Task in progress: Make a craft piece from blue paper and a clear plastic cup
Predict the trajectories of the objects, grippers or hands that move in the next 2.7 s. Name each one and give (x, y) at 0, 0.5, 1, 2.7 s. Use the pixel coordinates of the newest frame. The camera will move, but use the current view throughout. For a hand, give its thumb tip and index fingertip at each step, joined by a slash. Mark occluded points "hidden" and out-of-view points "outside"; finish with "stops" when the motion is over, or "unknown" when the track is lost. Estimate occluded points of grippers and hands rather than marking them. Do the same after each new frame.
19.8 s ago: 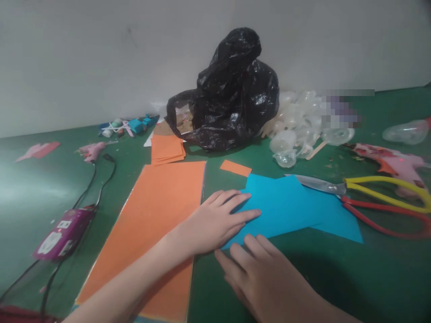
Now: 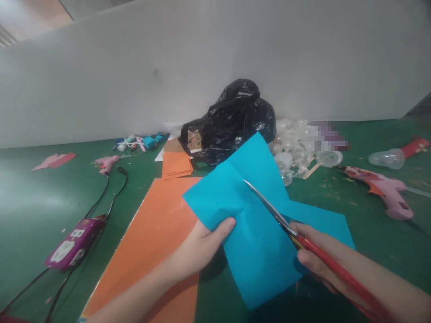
blue paper sheet: (246, 220) (249, 219) (254, 221) (259, 238)
left hand: (237, 213)/(237, 194) (241, 219)/(239, 196) (245, 223)/(246, 199) (259, 245)/(266, 219)

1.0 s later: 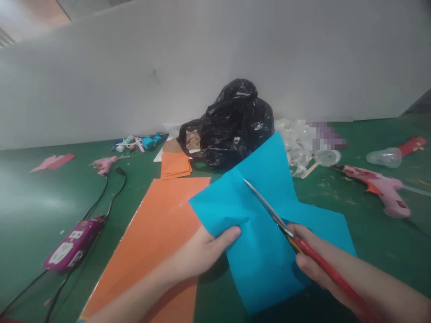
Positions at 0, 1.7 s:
blue paper sheet: (253, 221) (257, 237)
left hand: (244, 222)/(245, 199) (258, 244)/(264, 218)
right hand: (293, 250)/(294, 257) (286, 245)/(290, 258)

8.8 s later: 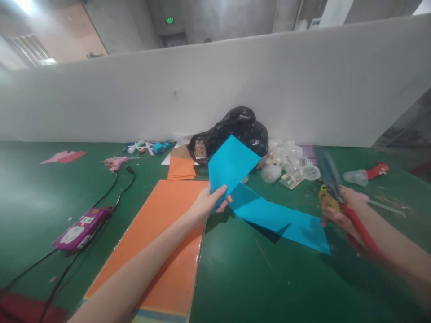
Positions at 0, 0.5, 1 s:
scissors with red and yellow handles: (340, 203) (317, 222) (295, 239)
left hand: (234, 183)/(234, 200) (239, 189)/(240, 210) (242, 190)/(239, 210)

